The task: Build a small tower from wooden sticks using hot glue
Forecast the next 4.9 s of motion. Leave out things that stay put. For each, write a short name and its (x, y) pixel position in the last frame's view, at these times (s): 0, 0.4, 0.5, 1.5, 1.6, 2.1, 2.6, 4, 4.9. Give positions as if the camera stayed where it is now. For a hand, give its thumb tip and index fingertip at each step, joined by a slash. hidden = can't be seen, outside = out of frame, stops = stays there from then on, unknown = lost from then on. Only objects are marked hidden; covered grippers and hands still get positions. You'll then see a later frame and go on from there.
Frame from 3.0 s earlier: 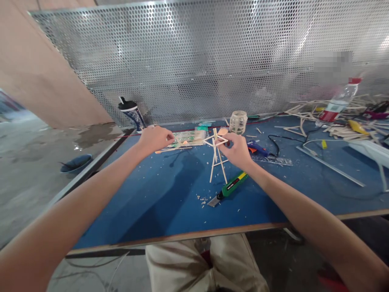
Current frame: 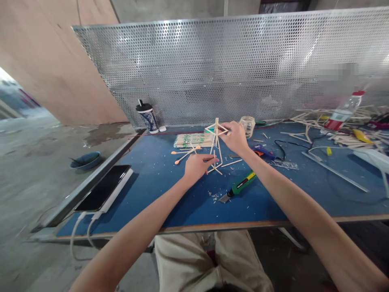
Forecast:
wooden stick tower with diamond frame: (216, 140) (215, 140) (214, 141) (214, 142) (214, 142) (214, 144) hidden (215, 151) (214, 154)
left hand: (219, 159)/(217, 161) (217, 157)/(215, 156) (217, 157)/(215, 155) (216, 157)/(214, 156) (216, 157)/(214, 156) (216, 157)/(214, 156) (215, 156)/(213, 154) (209, 149)/(211, 155) (210, 150)/(213, 158)

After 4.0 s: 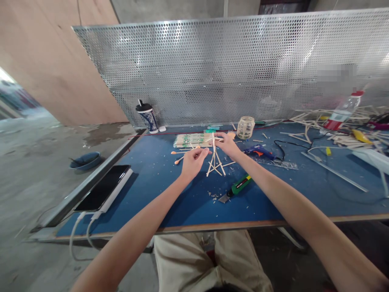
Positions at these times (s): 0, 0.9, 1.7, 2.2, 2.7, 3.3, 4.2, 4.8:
wooden stick tower with diamond frame: (215, 151) (213, 154) (215, 161) (216, 136) (215, 143) (216, 143) (213, 145) (216, 147)
left hand: (208, 149)/(211, 155) (210, 150)/(213, 158) (204, 148)/(206, 155) (211, 153)/(211, 151) (215, 157)/(214, 156) stops
right hand: (211, 143)/(212, 136) (213, 148)/(211, 142) (213, 156)/(215, 160) (219, 139)/(219, 140) (218, 148)/(216, 148) (217, 149)/(215, 149) (214, 147)/(211, 146) (214, 152)/(214, 148)

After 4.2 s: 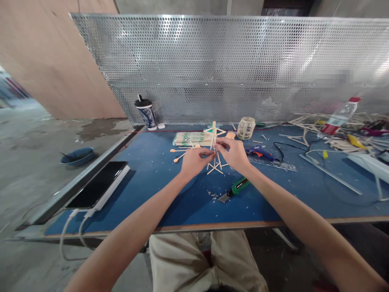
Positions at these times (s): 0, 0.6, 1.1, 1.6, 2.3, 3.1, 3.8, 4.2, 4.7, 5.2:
wooden stick tower with diamond frame: (215, 144) (217, 146) (217, 149) (216, 151) stops
left hand: (216, 155)/(215, 155) (215, 155)/(214, 156) (216, 155)/(214, 156) (217, 156)/(214, 156) (212, 153)/(213, 155) (208, 146)/(211, 154) (201, 141)/(209, 153) stops
right hand: (216, 146)/(213, 145) (215, 151)/(215, 147) (216, 150)/(215, 149) (216, 149)/(214, 151) (216, 149)/(215, 151) (217, 150)/(218, 154) stops

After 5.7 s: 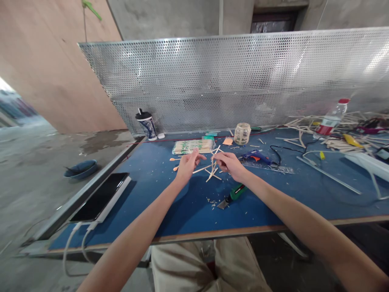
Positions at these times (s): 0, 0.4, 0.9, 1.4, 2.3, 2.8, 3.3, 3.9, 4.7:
wooden stick tower with diamond frame: (213, 161) (213, 161) (213, 162) (215, 159) (233, 145) (226, 150) (224, 153) stops
small wooden stick cross: (213, 174) (213, 174) (213, 174) (213, 174) (164, 136) (154, 146) hidden hidden (156, 148)
stick frame with orange tips: (183, 160) (183, 160) (183, 160) (183, 160) (183, 160) (183, 160) (183, 160) (165, 146) (146, 131)
left hand: (198, 149)/(206, 161) (198, 149)/(206, 161) (198, 149)/(205, 162) (206, 164)/(207, 166) (170, 137)/(169, 140) (158, 145)/(152, 146) (180, 149)/(177, 151) unknown
right hand: (215, 156)/(214, 161) (214, 157)/(215, 162) (215, 156)/(213, 162) (219, 152)/(217, 157) (233, 142)/(233, 148) (224, 150)/(224, 154) (222, 151)/(223, 155) (221, 153)/(222, 157) (220, 154)/(221, 157)

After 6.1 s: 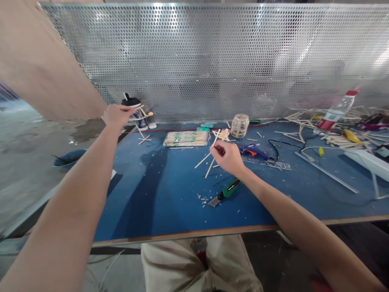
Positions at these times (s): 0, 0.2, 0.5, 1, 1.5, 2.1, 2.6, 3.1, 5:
stick frame with orange tips: (140, 116) (140, 120) (141, 120) (143, 121) (141, 124) (141, 126) (142, 127) (143, 132) hidden
left hand: (136, 110)/(129, 111) (138, 115)/(133, 115) (138, 115)/(131, 116) (140, 117)/(134, 117) (139, 120)/(132, 120) stops

